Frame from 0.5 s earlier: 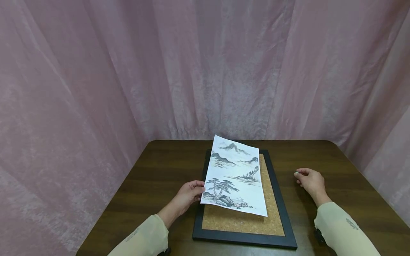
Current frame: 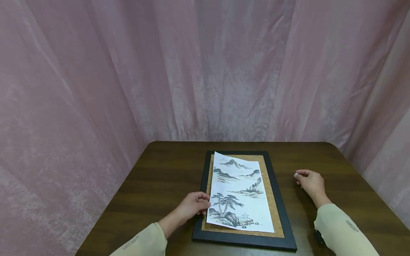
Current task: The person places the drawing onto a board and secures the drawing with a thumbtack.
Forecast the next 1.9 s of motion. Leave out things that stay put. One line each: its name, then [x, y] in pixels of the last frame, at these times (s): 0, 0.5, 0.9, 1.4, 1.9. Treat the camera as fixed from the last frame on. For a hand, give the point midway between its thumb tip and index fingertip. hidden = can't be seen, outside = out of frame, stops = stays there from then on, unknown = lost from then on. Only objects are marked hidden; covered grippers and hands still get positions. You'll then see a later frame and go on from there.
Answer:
small white thumbtack: [296, 175] [292, 173] [290, 172] [286, 168] [270, 160]
left hand: [210, 201] [206, 200] [213, 190] stops
right hand: [293, 174] [289, 172] [287, 172] [283, 167] [268, 158]

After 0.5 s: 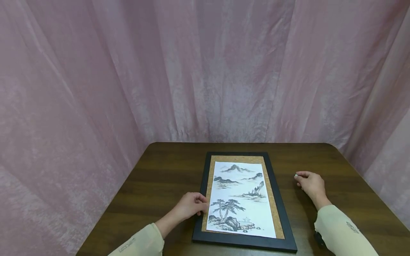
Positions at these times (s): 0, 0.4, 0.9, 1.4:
small white thumbtack: [296, 176] [294, 175] [289, 171] [273, 162]
left hand: [207, 203] [214, 194] [217, 194] [218, 195]
right hand: [293, 175] [291, 175] [286, 169] [270, 160]

